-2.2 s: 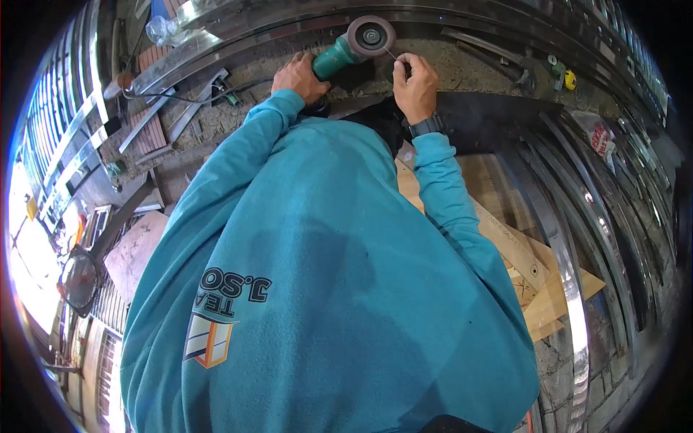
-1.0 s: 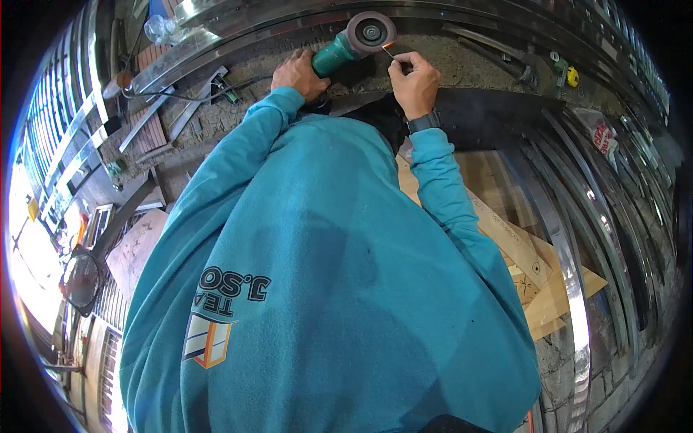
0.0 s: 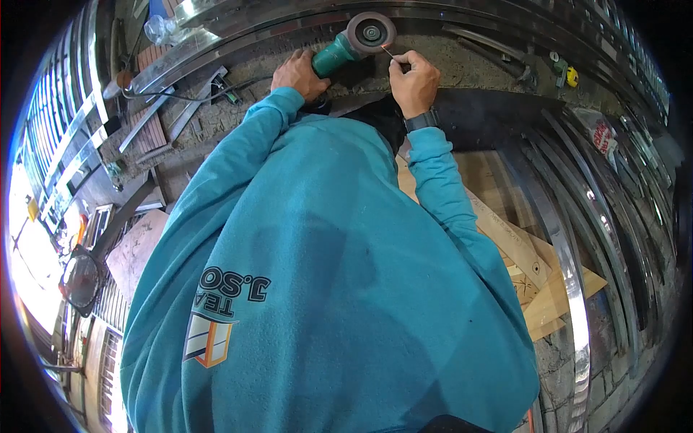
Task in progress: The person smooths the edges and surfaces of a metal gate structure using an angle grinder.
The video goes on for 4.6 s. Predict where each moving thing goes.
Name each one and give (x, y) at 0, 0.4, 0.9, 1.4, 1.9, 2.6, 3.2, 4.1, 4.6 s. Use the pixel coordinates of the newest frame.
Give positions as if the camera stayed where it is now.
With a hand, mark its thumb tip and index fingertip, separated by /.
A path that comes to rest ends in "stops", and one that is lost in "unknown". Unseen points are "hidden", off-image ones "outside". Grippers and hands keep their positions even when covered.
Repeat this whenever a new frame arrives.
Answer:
thin metal rod: (390, 54) (390, 55) (388, 54) (389, 56) (331, 28) hidden hidden (394, 47) (399, 51)
right hand: (392, 62)/(397, 61) (393, 62)/(398, 61) (389, 62)/(395, 62) (391, 63)/(394, 61) (372, 54)/(358, 56) unknown

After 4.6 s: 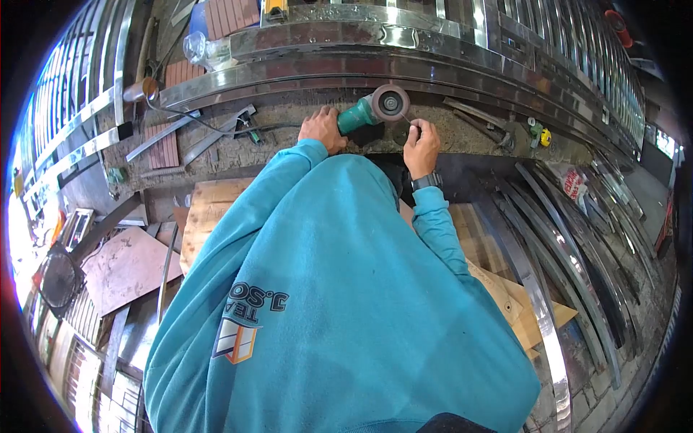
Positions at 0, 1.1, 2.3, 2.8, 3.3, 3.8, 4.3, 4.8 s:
thin metal rod: (409, 122) (407, 125) (406, 125) (405, 124) (407, 122) (356, 31) outside hidden

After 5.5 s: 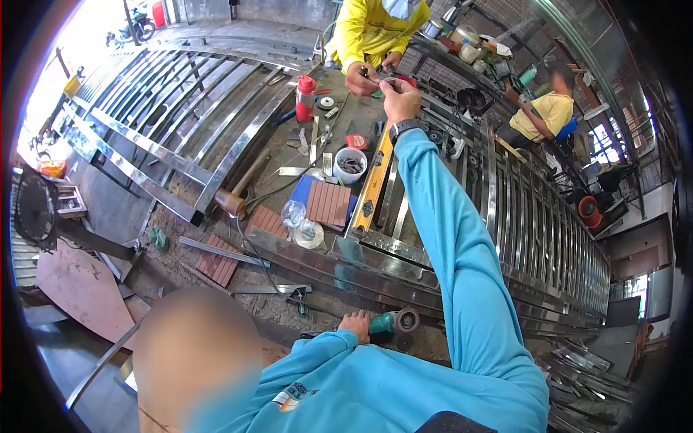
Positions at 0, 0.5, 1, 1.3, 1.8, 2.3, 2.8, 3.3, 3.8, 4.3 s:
green angle grinder: (386, 323) (385, 323) (380, 322) (382, 331) (443, 379) (511, 380) (529, 345) (494, 333) (492, 330) (493, 320)
left hand: (367, 338)/(365, 318) (366, 334)/(365, 316) (365, 336)/(364, 316) (369, 343)/(366, 327) (425, 395)/(428, 379) (473, 403)/(463, 392) (484, 364)/(469, 357) (489, 330)/(490, 337) (488, 324)/(489, 331) (490, 313)/(492, 323)
right hand: (380, 82)/(383, 81) (343, 346)/(339, 341) (372, 380)/(367, 376) (396, 381)/(392, 379) (453, 382)/(448, 364) (524, 376)/(517, 368) (531, 338)/(538, 333) (490, 334)/(509, 316) (489, 330)/(506, 313) (490, 318)/(506, 303)

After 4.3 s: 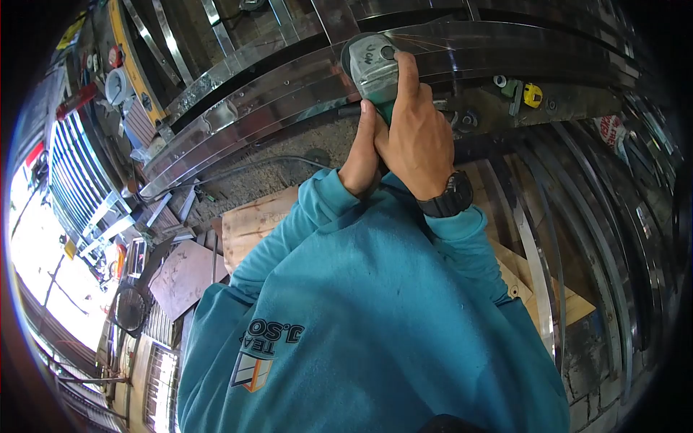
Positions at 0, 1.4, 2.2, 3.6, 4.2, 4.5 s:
green angle grinder: (387, 108) (385, 109) (374, 154) (360, 138) (362, 106) (367, 138)
left hand: (363, 101)/(405, 105) (362, 103)/(405, 106) (352, 146)/(390, 144) (337, 131)/(376, 128) (339, 101)/(383, 106) (347, 129)/(385, 128)
right hand: (371, 111)/(405, 56) (372, 115)/(407, 58) (366, 160)/(405, 105) (356, 146)/(390, 90) (359, 110)/(397, 60) (366, 139)/(403, 89)

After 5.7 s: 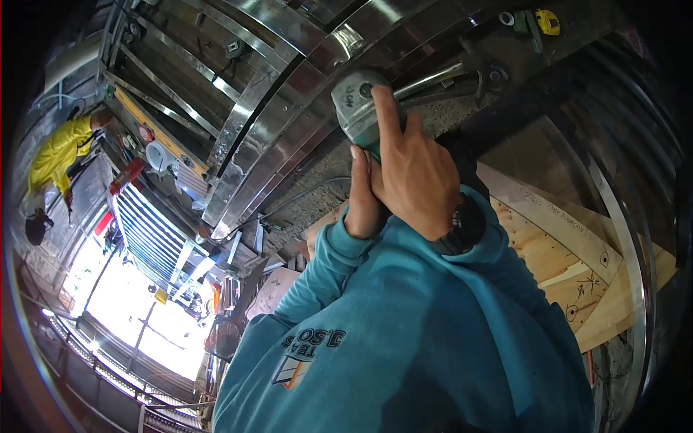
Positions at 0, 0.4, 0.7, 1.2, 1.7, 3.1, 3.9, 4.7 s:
green angle grinder: (375, 148) (445, 198) (445, 232) (448, 230) (452, 218) (347, 171) (347, 167) (346, 166)
left hand: (349, 149)/(394, 132) (428, 272)/(418, 204) (400, 281)/(418, 245) (393, 267)/(419, 242) (415, 258)/(432, 223) (346, 197)/(333, 167) (342, 189)/(330, 160) (349, 181)/(336, 152)
right hand: (372, 153)/(384, 88) (437, 185)/(484, 150) (455, 222)/(473, 207) (460, 224)/(466, 215) (459, 215)/(452, 206) (536, 72)/(523, 78) stops

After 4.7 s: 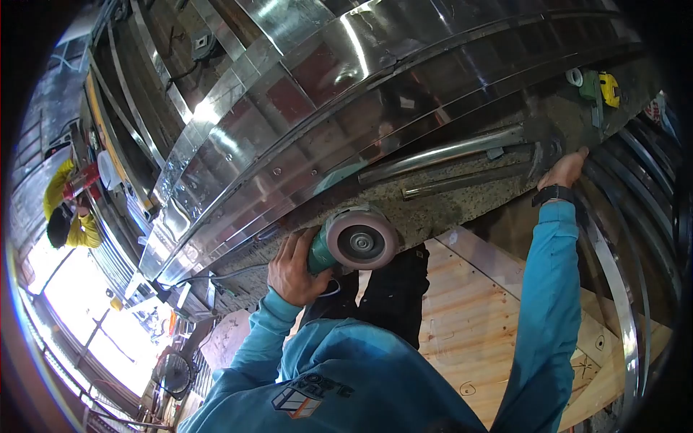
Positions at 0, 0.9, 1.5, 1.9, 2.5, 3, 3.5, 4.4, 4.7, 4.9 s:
green angle grinder: (325, 248) (316, 248) (319, 248) (316, 249) (322, 239) (327, 253) outside hidden hidden hidden
left hand: (326, 269)/(314, 227) (317, 269)/(303, 229) (320, 267)/(304, 229) (315, 266)/(304, 228) (319, 267)/(301, 227) (330, 280)/(307, 250) outside outside unknown
right hand: (588, 148)/(566, 158) (588, 146)/(570, 146) (587, 144)/(570, 140) (588, 144)/(572, 147) (574, 142)/(565, 143) (577, 133)/(561, 142) outside unknown

